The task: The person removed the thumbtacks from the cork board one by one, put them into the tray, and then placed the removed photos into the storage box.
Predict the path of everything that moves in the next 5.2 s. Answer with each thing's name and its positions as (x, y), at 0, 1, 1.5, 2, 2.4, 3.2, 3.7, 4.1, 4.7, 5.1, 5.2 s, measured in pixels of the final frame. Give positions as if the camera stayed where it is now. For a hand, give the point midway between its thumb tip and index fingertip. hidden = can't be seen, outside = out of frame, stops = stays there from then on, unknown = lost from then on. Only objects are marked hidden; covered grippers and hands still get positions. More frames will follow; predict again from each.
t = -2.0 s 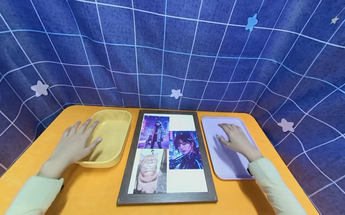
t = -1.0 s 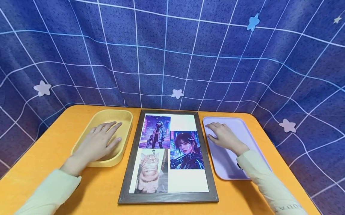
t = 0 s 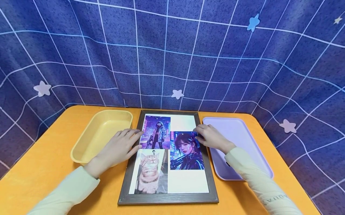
left hand: (139, 139) (158, 146) (165, 149) (171, 152) (173, 154) stops
right hand: (191, 135) (182, 135) (179, 134) stops

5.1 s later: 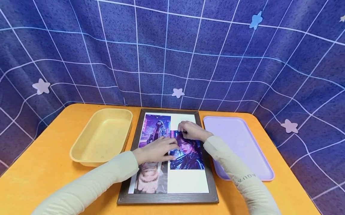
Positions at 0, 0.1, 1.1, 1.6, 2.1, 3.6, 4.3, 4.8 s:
small dark thumbtack: (183, 132) (183, 132) (183, 131) (184, 130) (189, 128) (213, 130) (213, 130) hidden
right hand: (178, 133) (178, 133) (178, 132) (179, 131) (184, 129) (209, 130) (211, 131) (209, 128)

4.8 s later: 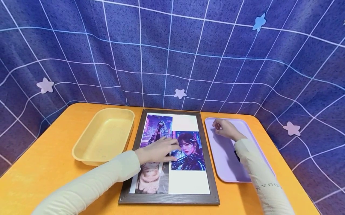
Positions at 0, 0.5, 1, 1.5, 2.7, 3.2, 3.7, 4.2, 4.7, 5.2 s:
left hand: (176, 155) (175, 155) (175, 155) (176, 155) (175, 156) (172, 152) (160, 140) (137, 129) (116, 125) (98, 119)
right hand: (211, 129) (202, 130) (195, 132) (193, 134) stops

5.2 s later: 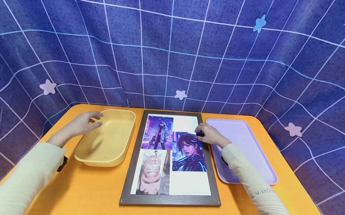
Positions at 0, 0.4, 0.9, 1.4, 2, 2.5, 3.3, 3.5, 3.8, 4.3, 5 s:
cyberpunk woman portrait photo: (189, 151) (189, 151) (188, 151) (189, 150) (189, 149) (190, 147) (189, 141) (187, 138) (182, 136) (171, 136) (146, 137)
left hand: (99, 119) (88, 121) (84, 130) stops
right hand: (192, 135) (192, 135) (193, 134) (193, 133) (194, 130) (195, 128) (196, 122) (194, 120) (190, 118) (178, 118) (155, 117)

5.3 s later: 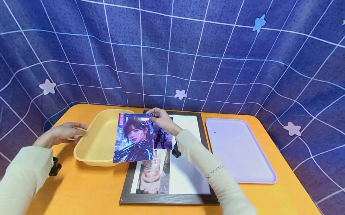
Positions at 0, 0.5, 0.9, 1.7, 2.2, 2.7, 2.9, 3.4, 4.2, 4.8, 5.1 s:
cyberpunk woman portrait photo: (135, 137) (122, 132) (116, 131) (115, 137) (111, 139) (111, 142) stops
left hand: (85, 132) (85, 132) (85, 132) (86, 132) (85, 132) (85, 132) (85, 132) (85, 132) (91, 123) (113, 120) (122, 122)
right hand: (145, 116) (136, 113) (131, 112) (124, 116) (123, 118) (124, 119) (124, 120) (132, 117) (151, 119) (161, 120) (162, 120)

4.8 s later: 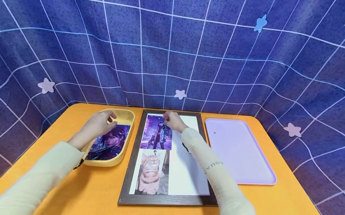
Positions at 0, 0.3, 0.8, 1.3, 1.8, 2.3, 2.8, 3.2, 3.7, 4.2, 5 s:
left hand: (112, 120) (121, 122) (137, 127) (144, 136) (145, 141) (146, 143) stops
right hand: (161, 120) (161, 120) (161, 120) (157, 119) (156, 119) stops

